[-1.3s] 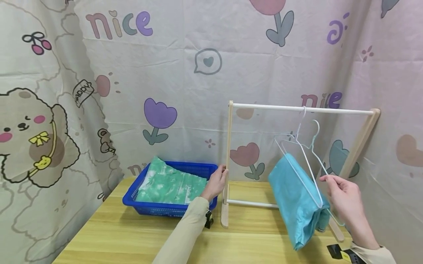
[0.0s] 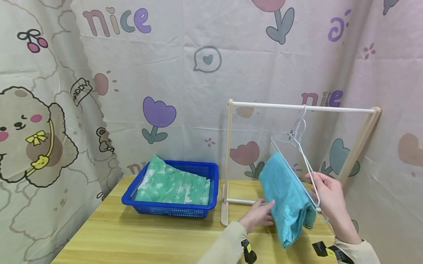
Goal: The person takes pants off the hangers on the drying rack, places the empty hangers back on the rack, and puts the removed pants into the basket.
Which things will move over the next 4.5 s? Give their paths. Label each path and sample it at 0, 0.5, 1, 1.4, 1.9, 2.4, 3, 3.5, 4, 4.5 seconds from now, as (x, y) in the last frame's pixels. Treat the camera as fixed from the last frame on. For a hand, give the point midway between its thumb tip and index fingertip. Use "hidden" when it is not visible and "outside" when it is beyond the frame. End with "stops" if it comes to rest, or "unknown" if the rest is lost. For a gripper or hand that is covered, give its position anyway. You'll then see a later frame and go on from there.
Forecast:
turquoise pants: (287, 198) (284, 197) (279, 195) (277, 195) (275, 194) (274, 183) (274, 173) (273, 168) (267, 176) (268, 184)
mint green wire hanger: (298, 163) (301, 163) (300, 164) (302, 166) (302, 171) (299, 176) (299, 180) (305, 183) (307, 189) (309, 189)
left hand: (270, 204) (263, 197) (261, 194) (259, 189) (254, 174) (255, 159) (256, 150) (255, 144) (251, 150) (253, 160)
right hand: (307, 176) (310, 177) (310, 179) (312, 181) (312, 186) (305, 189) (305, 200) (306, 204) (312, 200) (315, 200)

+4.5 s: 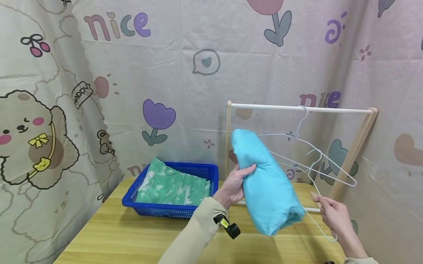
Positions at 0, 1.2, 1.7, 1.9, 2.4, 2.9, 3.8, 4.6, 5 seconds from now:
turquoise pants: (266, 184) (233, 186) (217, 190) (211, 190) (201, 184) (188, 168) (208, 154) (194, 164) (185, 179)
left hand: (251, 161) (217, 163) (201, 166) (195, 166) (183, 159) (171, 142) (192, 134) (170, 139) (154, 156)

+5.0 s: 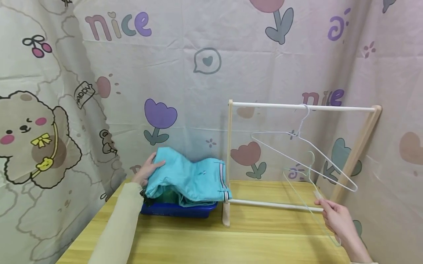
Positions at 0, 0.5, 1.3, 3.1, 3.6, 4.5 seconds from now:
turquoise pants: (187, 178) (181, 184) (177, 182) (178, 184) (170, 184) (169, 183)
mint green wire hanger: (309, 193) (306, 194) (307, 196) (320, 185) (330, 181) (328, 172)
left hand: (156, 156) (156, 164) (146, 164) (163, 181) (184, 173) (221, 163)
right hand: (316, 203) (313, 205) (313, 207) (329, 196) (340, 195) (336, 187)

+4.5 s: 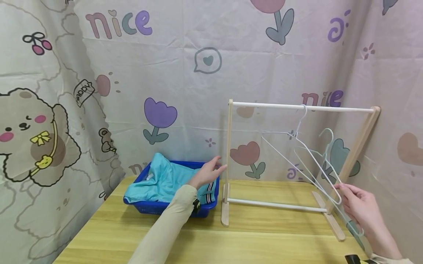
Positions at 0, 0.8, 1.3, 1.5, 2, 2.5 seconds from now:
mint green wire hanger: (327, 172) (333, 162) (337, 154) (336, 152) (336, 143) hidden
left hand: (221, 162) (226, 169) stops
right hand: (335, 187) (342, 177) (345, 171) (344, 168) (344, 160) unknown

